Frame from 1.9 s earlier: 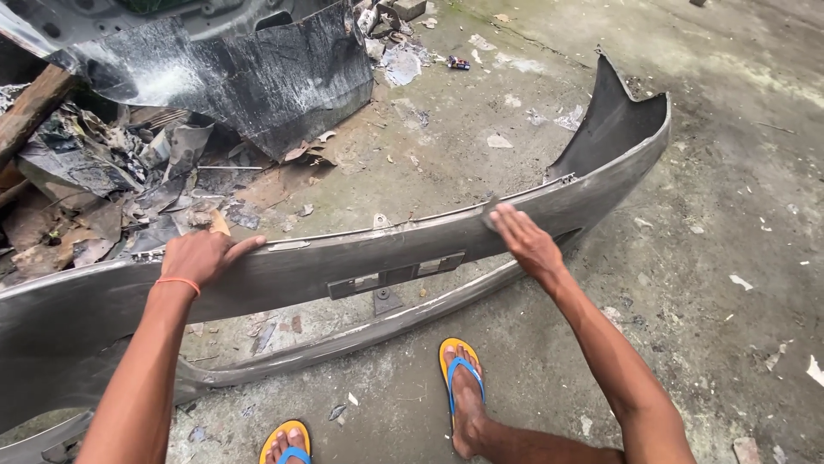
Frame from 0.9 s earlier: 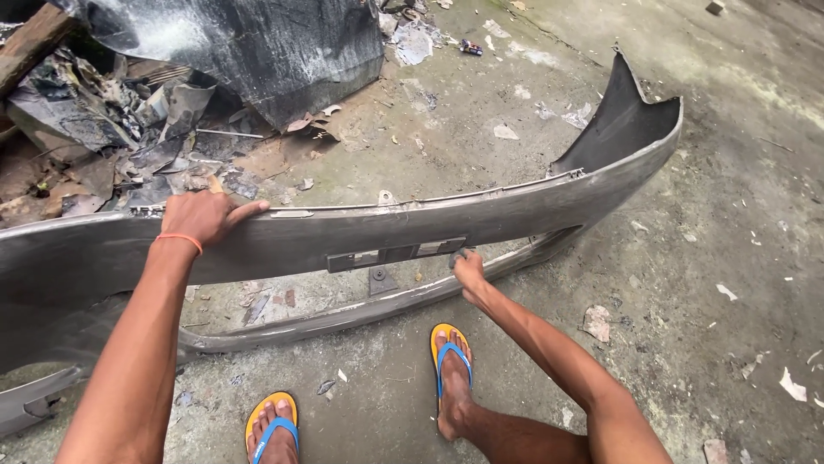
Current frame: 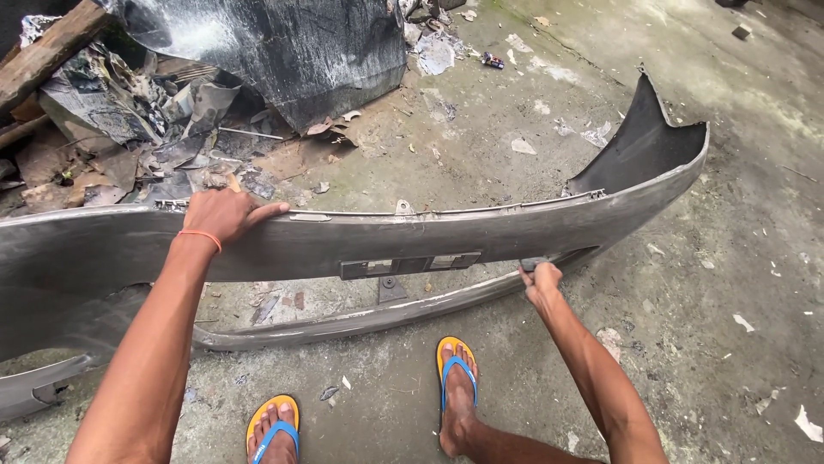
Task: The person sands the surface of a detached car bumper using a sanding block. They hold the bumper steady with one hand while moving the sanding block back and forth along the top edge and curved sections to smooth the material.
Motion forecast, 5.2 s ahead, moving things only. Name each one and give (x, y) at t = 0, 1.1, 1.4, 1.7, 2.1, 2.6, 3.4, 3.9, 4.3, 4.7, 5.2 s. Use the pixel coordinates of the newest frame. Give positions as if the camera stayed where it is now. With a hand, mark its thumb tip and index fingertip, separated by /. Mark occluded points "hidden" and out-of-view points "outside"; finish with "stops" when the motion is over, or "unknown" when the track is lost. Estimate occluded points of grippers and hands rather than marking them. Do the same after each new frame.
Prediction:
small gray sandpaper piece: (532, 264) (467, 252) (423, 246) (459, 232) (469, 241) (477, 216) (456, 216) (459, 216) (438, 215) (474, 212) (509, 209)
right hand: (535, 263)/(534, 261) (466, 262)/(476, 230) (438, 249)/(447, 216) (465, 228)/(465, 226) (470, 240)/(479, 241) (469, 241)/(470, 235) (481, 248)/(445, 226) (463, 238)/(453, 225) (445, 243)/(433, 230) (480, 237)/(467, 223) (516, 235)/(501, 219)

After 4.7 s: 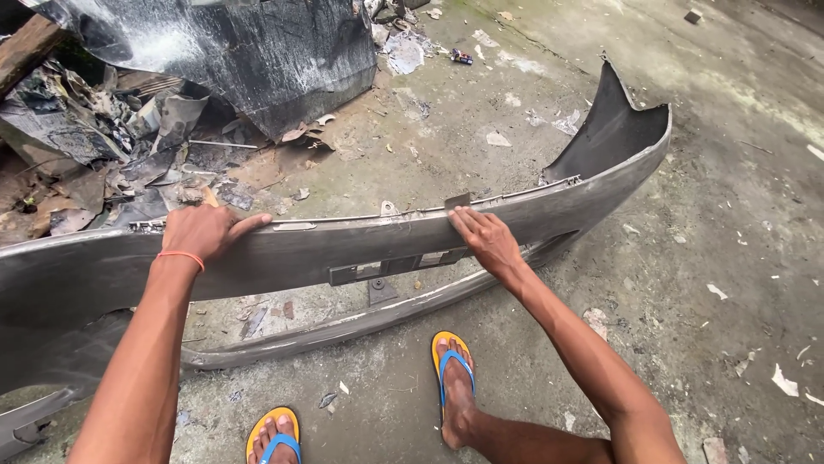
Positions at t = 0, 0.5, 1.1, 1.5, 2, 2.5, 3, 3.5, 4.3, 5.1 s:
small gray sandpaper piece: (457, 204) (490, 198) (438, 211) (425, 225) (452, 274) (490, 279) (474, 259) (429, 200) (418, 224) (507, 192)
left hand: (266, 219)/(241, 239) (264, 219)/(239, 240) (265, 219)/(223, 235) (263, 221)/(240, 232) (262, 222)/(234, 248) (268, 218)/(244, 242) (266, 218)/(242, 239) stops
right hand: (465, 227)/(451, 214) (499, 222)/(484, 208) (462, 241)/(430, 222) (448, 256)/(421, 240) (461, 297)/(454, 288) (489, 274)/(496, 269) (477, 256)/(476, 258) (437, 235)/(427, 208) (442, 248)/(420, 234) (510, 233)/(502, 204)

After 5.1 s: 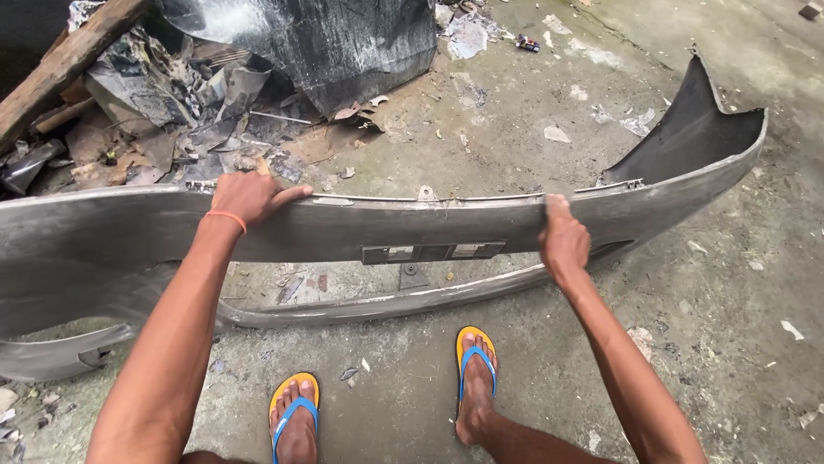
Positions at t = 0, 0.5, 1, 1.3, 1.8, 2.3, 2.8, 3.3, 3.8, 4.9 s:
small gray sandpaper piece: (556, 191) (518, 202) (462, 203) (435, 201) (480, 205) (601, 193) (609, 198) (563, 189) stops
left hand: (310, 193)/(279, 211) (307, 194)/(277, 210) (308, 194)/(280, 209) (310, 193)/(282, 209) (305, 195)/(273, 213) (300, 195)/(252, 218) (298, 195)/(251, 210) (314, 187)/(310, 171) (400, 274)/(447, 217) (388, 242)/(439, 201)
right hand: (553, 234)/(549, 202) (500, 217)/(508, 208) (450, 223)/(454, 215) (433, 232)/(423, 212) (491, 237)/(474, 217) (624, 242)/(586, 198) (593, 234)/(601, 195) (550, 232)/(546, 196) (554, 224)/(550, 195) (554, 226)/(551, 199)

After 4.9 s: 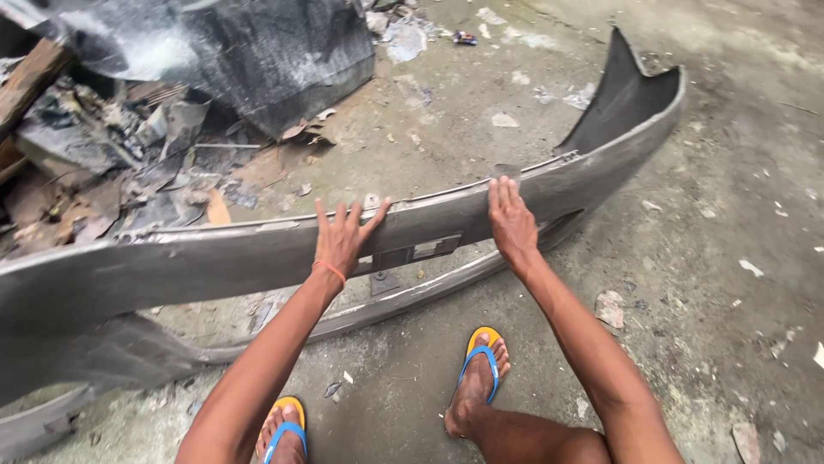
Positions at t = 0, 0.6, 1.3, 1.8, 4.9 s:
gray car bumper: (390, 229) (386, 236) (370, 249) (367, 244) (317, 308)
small gray sandpaper piece: (506, 173) (507, 180) (492, 191) (490, 189) (471, 214)
left hand: (345, 251)/(386, 203) (345, 268)/(379, 211) (328, 267)/(371, 222) (300, 284)/(301, 212) outside
right hand: (502, 209)/(495, 183) (501, 211)/(491, 189) (491, 225)/(479, 201) (486, 222)/(477, 198) (495, 258)/(460, 228)

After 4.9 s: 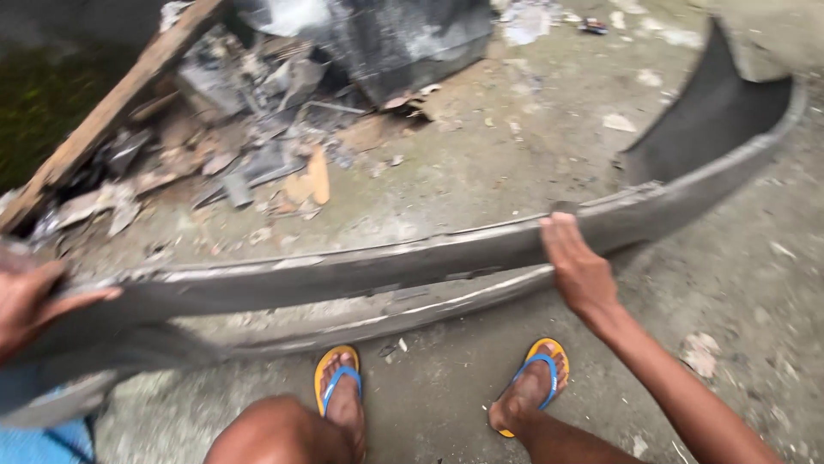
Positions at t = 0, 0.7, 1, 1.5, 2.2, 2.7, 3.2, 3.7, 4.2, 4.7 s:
gray car bumper: (386, 268) (403, 253) (431, 246) (433, 239) (413, 248) stops
small gray sandpaper piece: (563, 210) (541, 200) (541, 199) (538, 198) (528, 201) (546, 197) (603, 186) (616, 177) (553, 193) (649, 173)
left hand: (102, 293)/(56, 298) (276, 224)/(272, 170) (439, 223)/(431, 193) (442, 223)/(425, 221) stops
right hand: (578, 261)/(547, 222) (538, 235)/(523, 208) (533, 236)/(521, 211) (533, 232)/(524, 209) (534, 235)/(516, 211) (559, 231)/(538, 209) (616, 221)/(593, 195) (626, 220)/(600, 193) (567, 235)/(542, 207) (654, 226)/(635, 183)

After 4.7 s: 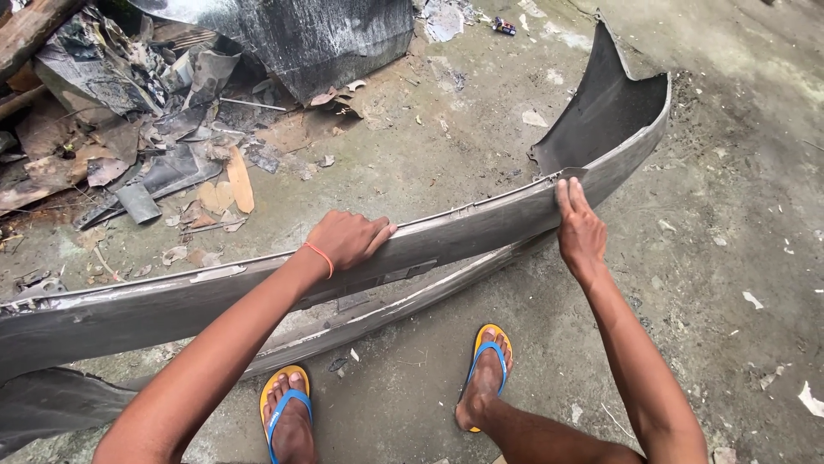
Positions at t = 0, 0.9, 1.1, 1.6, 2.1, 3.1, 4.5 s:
small gray sandpaper piece: (573, 174) (501, 234) (484, 238) (457, 259) (443, 267) (544, 234) (488, 202)
right hand: (581, 221)/(562, 183) (491, 243)/(501, 219) (470, 244)/(487, 222) (434, 266)/(452, 250) (452, 264)/(458, 262) (551, 217)/(552, 215) (508, 229)/(486, 206)

